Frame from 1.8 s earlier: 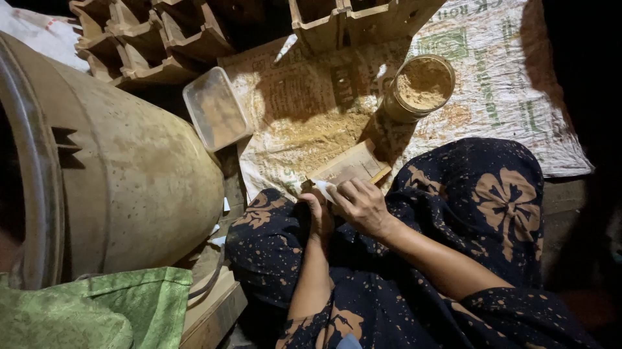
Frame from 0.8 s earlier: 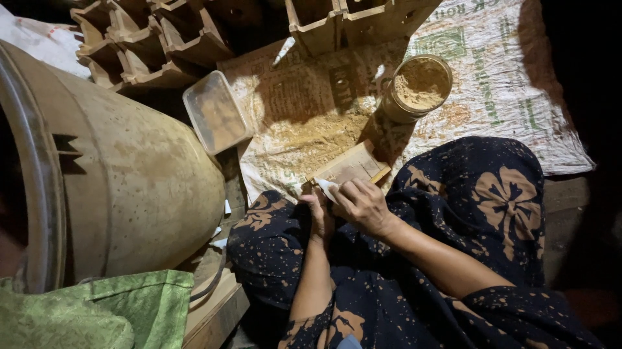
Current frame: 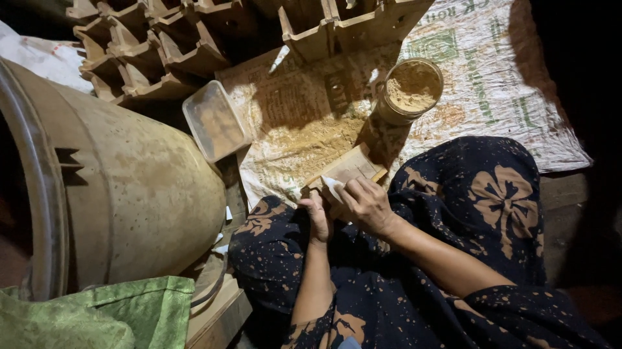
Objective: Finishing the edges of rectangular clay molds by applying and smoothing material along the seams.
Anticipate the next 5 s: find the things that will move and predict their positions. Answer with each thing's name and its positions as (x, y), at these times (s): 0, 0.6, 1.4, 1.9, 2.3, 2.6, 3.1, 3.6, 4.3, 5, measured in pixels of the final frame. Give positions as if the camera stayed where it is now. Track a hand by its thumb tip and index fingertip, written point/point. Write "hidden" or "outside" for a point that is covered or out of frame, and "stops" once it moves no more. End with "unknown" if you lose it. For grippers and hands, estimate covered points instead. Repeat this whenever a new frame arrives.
small white glue bottle: (334, 187) (340, 183) (346, 180) (351, 177) (353, 175) (355, 173) (360, 170) (364, 167) (368, 166) (397, 151)
left hand: (299, 202)/(336, 181) (302, 199)/(334, 179) (307, 197)/(331, 177) (298, 202)/(328, 187) (296, 202)/(329, 185) (297, 205)/(319, 180) (298, 205)/(317, 184) (297, 205)/(316, 186) (294, 205)/(311, 186) (304, 196)/(309, 179)
right hand: (338, 188)/(340, 186) (342, 184)/(342, 182) (349, 180)/(350, 179) (353, 177)/(352, 177) (356, 176)/(356, 177) (358, 176)/(359, 175) (362, 174)/(363, 171) (368, 169)/(368, 168) (368, 164)/(371, 166) (403, 160)/(409, 151)

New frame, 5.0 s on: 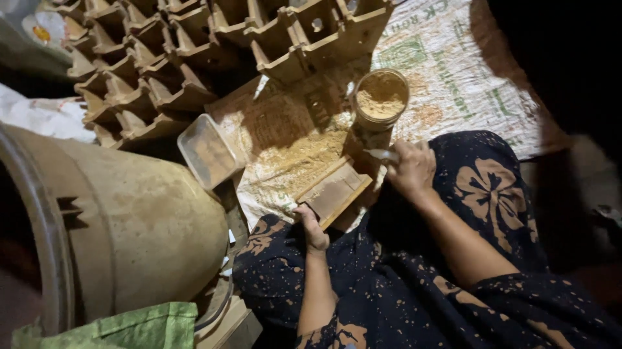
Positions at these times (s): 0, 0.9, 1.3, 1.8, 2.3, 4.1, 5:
rectangular tan box mold: (332, 193) (333, 191) (330, 192) (329, 193) (327, 192) (304, 187) (310, 187)
small white glue bottle: (384, 155) (366, 161) (372, 155) (383, 155) (373, 163) (409, 121) (409, 121)
left hand: (300, 209)/(304, 192) (305, 198)/(314, 198) (304, 199)/(311, 199) (303, 203)/(308, 203) (301, 205)/(307, 203) (279, 193)/(287, 194) (290, 194)/(291, 205)
right hand: (391, 163)/(395, 154) (376, 163)/(371, 157) (385, 161)/(381, 153) (381, 166)/(388, 150) (376, 171)/(381, 162) (377, 170)/(371, 164) (353, 154)/(356, 145)

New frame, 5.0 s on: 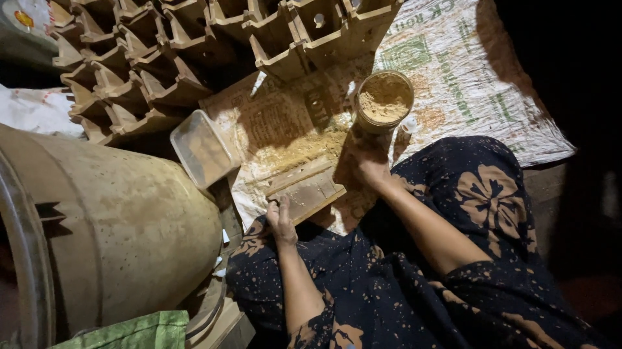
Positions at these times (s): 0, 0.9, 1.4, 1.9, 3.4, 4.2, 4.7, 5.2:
rectangular tan box mold: (305, 190) (303, 193) (304, 191) (305, 191) (304, 191) (303, 208) (293, 217) (308, 195)
small white glue bottle: (408, 125) (408, 125) (408, 125) (408, 125) (408, 125) (398, 128) (392, 130) (356, 169)
left hand: (285, 197)/(286, 208) (289, 197)/(288, 210) (289, 197)/(288, 212) (290, 196)/(289, 211) (291, 197)/(290, 209) (287, 209)/(286, 215) (274, 231)/(281, 233) (293, 201)/(288, 194)
right hand: (350, 156)/(353, 147) (332, 165)/(335, 159) (345, 157)/(348, 152) (359, 156)/(357, 149) (335, 156)/(340, 145) (419, 135)/(425, 123) (389, 134)/(393, 127) (355, 177)/(359, 159)

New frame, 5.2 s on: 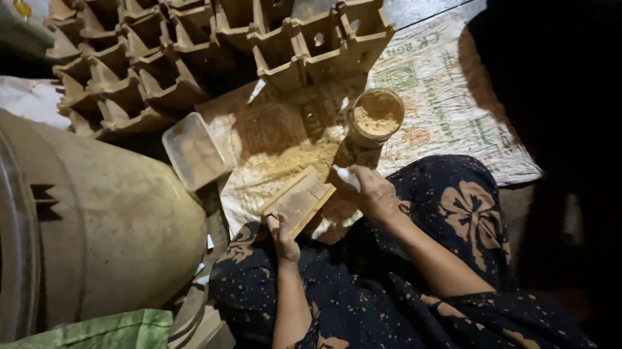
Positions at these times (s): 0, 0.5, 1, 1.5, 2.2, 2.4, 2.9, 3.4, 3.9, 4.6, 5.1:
small white glue bottle: (347, 176) (322, 182) (322, 184) (323, 184) (324, 183) (326, 181) (334, 176) (317, 181) (332, 168) (321, 179) (325, 174)
left hand: (282, 207)/(277, 201) (285, 214)/(284, 202) (281, 217)/(279, 207) (286, 216)/(278, 203) (287, 215)/(279, 206) (287, 214)/(279, 204) (287, 217)/(283, 207) (288, 217)/(287, 210) (285, 214)/(284, 204) (287, 217)/(289, 214) (289, 216)/(292, 216)
right hand: (344, 185)/(350, 168) (329, 189)/(332, 178) (331, 189)/(331, 181) (330, 190)/(330, 181) (333, 189)/(332, 180) (333, 186)/(334, 180) (339, 183)/(340, 172) (318, 185)/(320, 173) (329, 172)/(334, 164) (324, 179)/(325, 170) (324, 172)/(328, 169)

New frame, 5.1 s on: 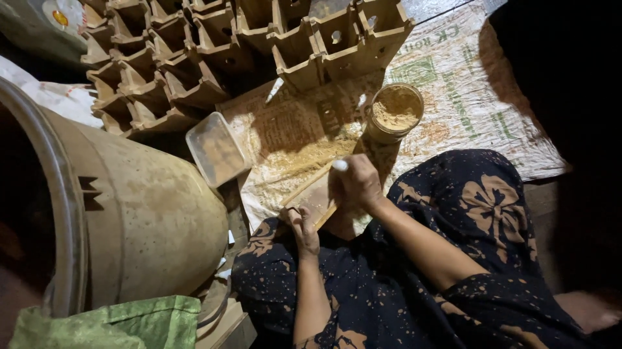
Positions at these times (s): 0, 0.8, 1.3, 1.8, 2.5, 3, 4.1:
rectangular tan box mold: (314, 197) (314, 199) (314, 194) (300, 183) (276, 172) (280, 164) (294, 166)
small white glue bottle: (340, 166) (349, 165) (397, 160) (432, 137) (407, 143) stops
left hand: (304, 207)/(307, 208) (301, 206)/(304, 210) (295, 204)/(297, 207) (310, 199)/(292, 197) (298, 186)/(287, 187) (299, 177)/(288, 181) (261, 180)/(270, 166)
right hand: (339, 164)/(343, 162) (341, 163)/(349, 160) (394, 167)/(401, 154) (424, 133)/(434, 126) (423, 163)/(426, 141) (376, 173)/(376, 158) (325, 167)/(321, 151)

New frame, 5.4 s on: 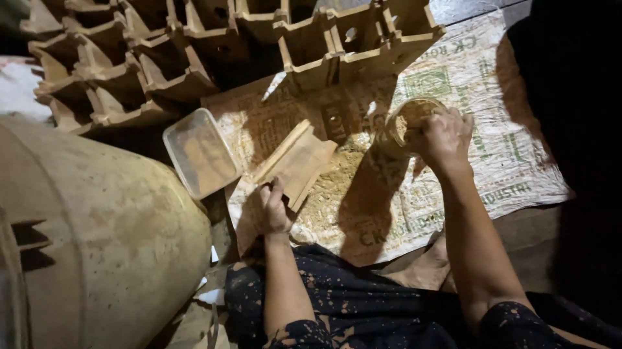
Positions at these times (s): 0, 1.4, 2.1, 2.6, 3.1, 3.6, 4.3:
rectangular tan box mold: (296, 165) (338, 180) (339, 182) (342, 183) (341, 181) (339, 181) (335, 177)
left hand: (281, 176)/(288, 187) (317, 183)/(316, 194) (317, 184)/(318, 193) (318, 181)/(318, 194) (318, 182)/(318, 192) (319, 179)/(319, 190) (311, 176)/(308, 192)
right hand: (412, 132)/(417, 136) (384, 188)/(382, 178) (385, 192)/(383, 176) (387, 185)/(388, 173) (387, 191)/(386, 174) (391, 175)/(391, 170) (431, 152)/(429, 155)

